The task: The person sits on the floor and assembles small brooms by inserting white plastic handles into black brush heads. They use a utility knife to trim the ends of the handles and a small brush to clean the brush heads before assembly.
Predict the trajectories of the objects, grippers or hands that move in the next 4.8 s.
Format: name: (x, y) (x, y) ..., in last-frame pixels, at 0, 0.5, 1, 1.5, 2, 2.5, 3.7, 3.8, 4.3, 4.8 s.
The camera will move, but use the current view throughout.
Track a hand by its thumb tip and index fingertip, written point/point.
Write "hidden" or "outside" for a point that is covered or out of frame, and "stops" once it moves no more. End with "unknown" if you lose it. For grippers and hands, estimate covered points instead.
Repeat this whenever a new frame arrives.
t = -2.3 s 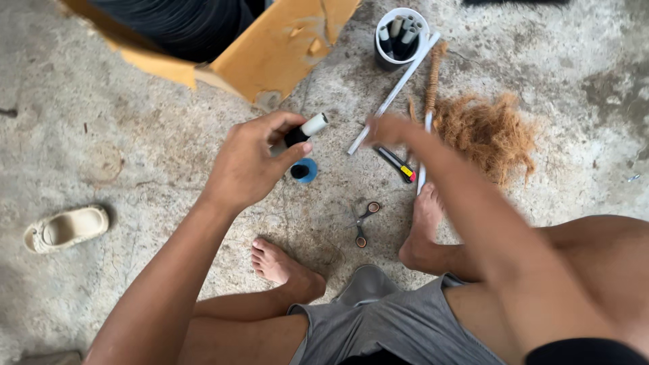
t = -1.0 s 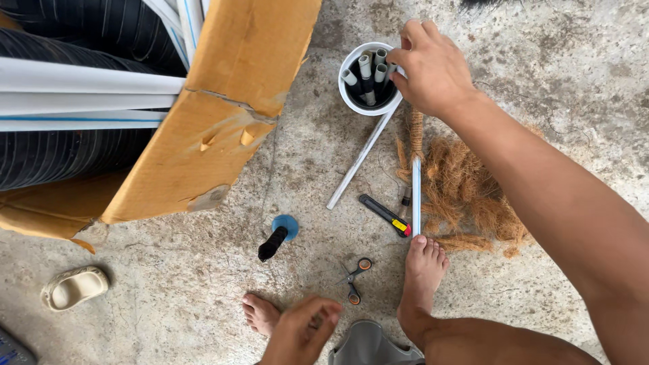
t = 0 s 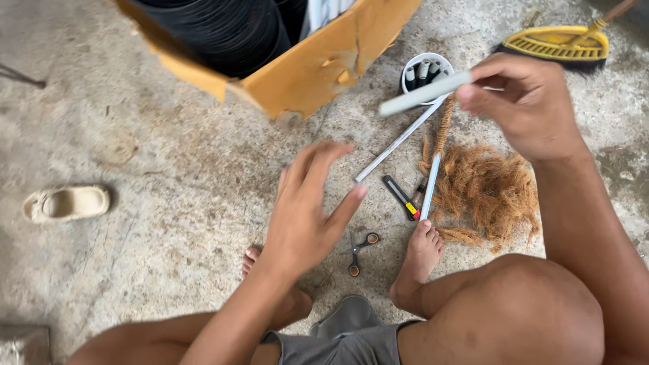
short gray plastic tube: (426, 93) (341, 162) (317, 169) (303, 173) (334, 169) (334, 175) (329, 194) (332, 197) (323, 200) (326, 207)
black and yellow utility knife: (402, 198) (402, 198) (402, 198) (402, 198) (391, 185) (420, 138) (366, 206) (369, 208) (356, 210) (363, 216)
left hand: (359, 188)/(347, 147) (305, 187)/(331, 210) (268, 187)/(292, 184) (315, 179)/(322, 177) (330, 180)/(340, 164) (328, 184)/(344, 174) (329, 201)/(341, 190) (331, 203)/(340, 192) (327, 209)/(334, 187) (324, 216)/(339, 196)
right hand: (460, 93)/(459, 83) (365, 152)/(361, 142) unknown

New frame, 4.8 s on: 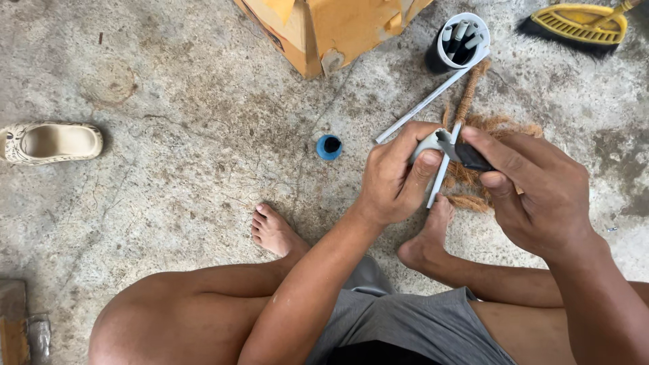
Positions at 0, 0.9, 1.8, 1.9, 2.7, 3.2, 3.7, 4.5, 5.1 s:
short gray plastic tube: (430, 144) (469, 158) (455, 137) (455, 128) (454, 127) (441, 134) (442, 141) (441, 147) (438, 153)
black and yellow utility knife: (473, 157) (510, 112) (501, 154) (503, 143) (622, 12) (491, 137) (488, 141) (470, 152) (499, 125)
left hand: (437, 150)/(440, 135) (450, 159)/(468, 162) (440, 143)/(464, 164) (440, 137)/(461, 155) (440, 129)/(456, 146) (433, 133)/(457, 140) (428, 131)/(459, 143) (426, 143)/(456, 152) (425, 154)/(454, 160)
right hand: (478, 174)/(477, 133) (510, 134)/(504, 101) (484, 155)/(482, 127) (489, 147)/(483, 117) (593, 33)/(578, 8) (480, 153)/(481, 119) (475, 146)/(476, 114) (461, 162)/(467, 125) (493, 140)/(501, 102)

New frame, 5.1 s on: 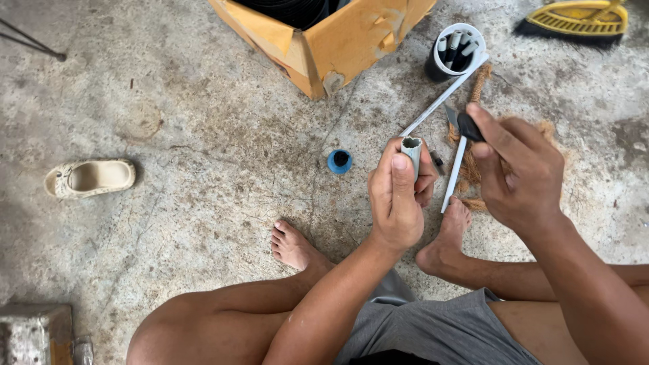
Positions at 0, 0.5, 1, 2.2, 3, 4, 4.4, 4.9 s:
short gray plastic tube: (411, 157) (412, 156) (411, 159) (426, 176) (410, 149) (411, 175) (419, 187) (368, 166)
black and yellow utility knife: (471, 128) (442, 158) (439, 156) (520, 75) (455, 158) (461, 177) (462, 188) (482, 191)
left hand: (397, 159)/(428, 162) (398, 157)/(427, 162) (394, 158)/(428, 163) (405, 166)/(436, 180) (395, 154)/(423, 157) (395, 152)/(420, 176) (407, 159)/(424, 194) (354, 136)/(373, 177)
right hand: (466, 141)/(467, 107) (434, 172)/(433, 137) (434, 169)/(433, 135) (500, 89)/(500, 60) (450, 174)/(433, 142) (460, 174)/(478, 188) (470, 186)/(487, 198) (477, 187)/(488, 204)

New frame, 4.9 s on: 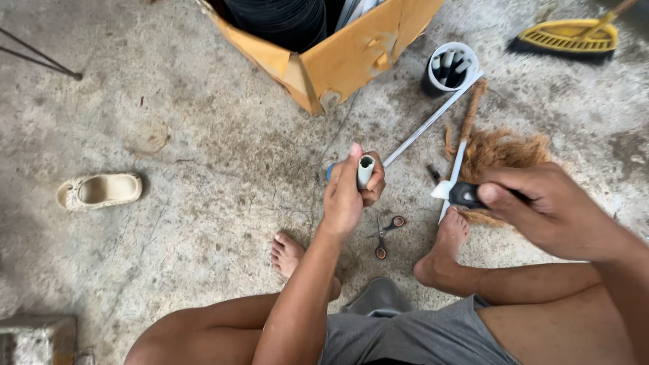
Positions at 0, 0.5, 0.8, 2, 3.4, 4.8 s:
short gray plastic tube: (365, 171) (394, 160) (404, 165) (407, 180) (411, 189) (356, 162)
black and yellow utility knife: (477, 196) (448, 160) (446, 164) (455, 178) (452, 190) (498, 134)
left hand: (352, 142)/(371, 182) (389, 163)/(407, 176) (408, 171)/(415, 167) (420, 182)/(412, 165) (393, 188)/(419, 200) (336, 138)/(366, 134)
right hand: (471, 191)/(483, 208) (455, 175)/(441, 142) (458, 185)/(444, 147) (458, 190)/(442, 156) (456, 201)/(439, 171) (487, 138)/(481, 106)

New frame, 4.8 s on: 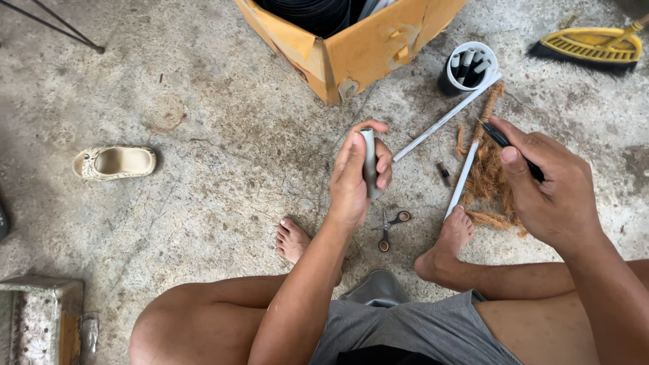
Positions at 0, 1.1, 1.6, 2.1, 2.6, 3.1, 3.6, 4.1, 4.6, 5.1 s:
short gray plastic tube: (369, 162) (391, 133) (401, 129) (405, 119) (409, 123) (401, 124) (396, 139) (400, 156) (401, 164) (388, 152)
black and yellow utility knife: (510, 148) (440, 129) (453, 130) (463, 132) (463, 139) (445, 145) (442, 143) (440, 153) (473, 124) (451, 140)
left hand: (352, 137)/(381, 136) (364, 129)/(350, 125) (374, 123)/(361, 116) (381, 117)/(369, 102) (388, 123)/(375, 108) (391, 117)/(405, 105) (395, 145)/(403, 129) (403, 160)/(406, 151) (403, 168)/(403, 154) (396, 158)/(396, 141)
right hand: (500, 151)/(496, 120) (404, 146)/(400, 138) (414, 144)/(412, 136) (420, 137)/(420, 125) (421, 143)/(422, 136) (424, 145)/(411, 141) (433, 158)/(442, 126) (429, 173)/(445, 135) (468, 122)/(469, 111) (447, 146)/(443, 133)

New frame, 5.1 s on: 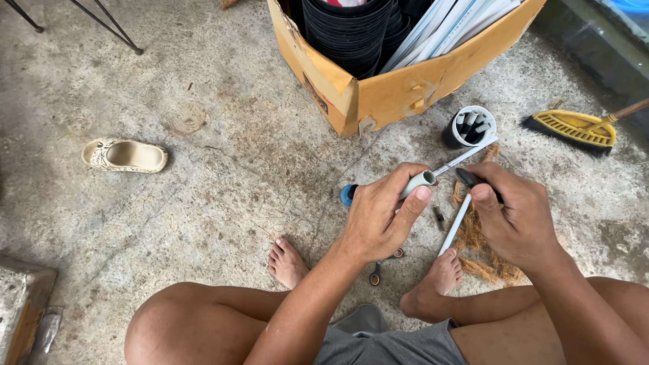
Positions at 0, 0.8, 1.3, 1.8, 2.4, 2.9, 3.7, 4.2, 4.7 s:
short gray plastic tube: (419, 184) (415, 194) (411, 174) (406, 162) (416, 150) (444, 154) (378, 173) (334, 186) (319, 213)
black and yellow utility knife: (475, 182) (457, 193) (514, 181) (632, 213) (456, 227) (480, 205) (498, 275) hidden hidden
left hand: (428, 190)/(426, 175) (423, 199)/(421, 202) (414, 184)/(421, 169) (416, 159)/(412, 134) (424, 155)/(417, 136) (452, 158)/(445, 152) (424, 153)/(414, 179) (331, 172)/(336, 195) (315, 200)/(327, 204)
right hand: (473, 187)/(465, 175) (448, 200)/(463, 182) (511, 179)/(508, 184) (618, 198)/(584, 211) (458, 223)/(451, 219) (484, 207)/(472, 202) (496, 279)/(488, 278) (472, 305)/(482, 301) (414, 216)/(414, 211)

